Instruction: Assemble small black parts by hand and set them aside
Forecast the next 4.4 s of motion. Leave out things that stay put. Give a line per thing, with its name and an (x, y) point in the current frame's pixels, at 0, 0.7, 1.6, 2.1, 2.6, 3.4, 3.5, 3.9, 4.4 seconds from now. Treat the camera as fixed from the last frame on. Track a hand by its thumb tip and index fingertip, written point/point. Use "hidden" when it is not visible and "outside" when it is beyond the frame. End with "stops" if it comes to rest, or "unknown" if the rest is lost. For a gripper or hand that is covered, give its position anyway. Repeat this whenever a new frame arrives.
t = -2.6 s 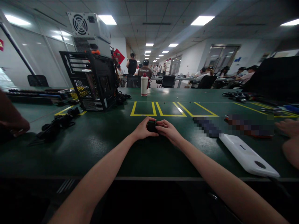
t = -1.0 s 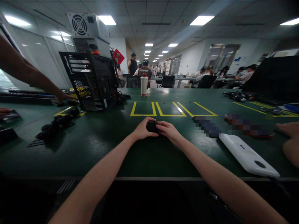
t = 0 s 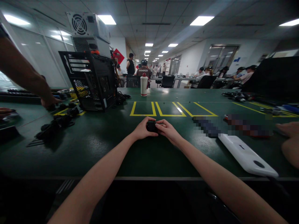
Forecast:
left hand: (157, 135)/(155, 121) (157, 136)/(155, 121) (157, 136)/(155, 121) (157, 136)/(155, 121) (157, 135)/(155, 121) (157, 136)/(155, 121) (157, 136)/(155, 121) (155, 133)/(153, 120) (151, 128)/(148, 119)
right hand: (156, 126)/(157, 124) (157, 125)/(157, 124) (156, 127)/(156, 123) (156, 126)/(156, 123) (157, 126)/(157, 124) (157, 127)/(156, 123) (157, 129)/(156, 125) (159, 126)/(159, 121) (162, 135)/(161, 125)

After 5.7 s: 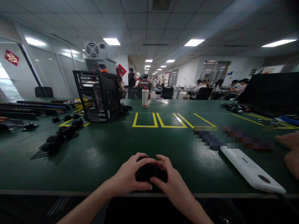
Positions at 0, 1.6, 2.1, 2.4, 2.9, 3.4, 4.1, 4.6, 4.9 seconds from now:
small black plastic part: (146, 171) (73, 163) (153, 137) stops
left hand: (152, 189)/(156, 161) (90, 165)/(93, 151) (154, 141)/(156, 134) (157, 144)/(154, 128) (156, 144)/(154, 129) stops
right hand: (153, 180)/(155, 157) (180, 173)/(176, 163) (155, 136)/(152, 134) (155, 138)/(154, 132) (156, 137)/(155, 132) (156, 140)/(155, 133) (156, 138)/(156, 134) stops

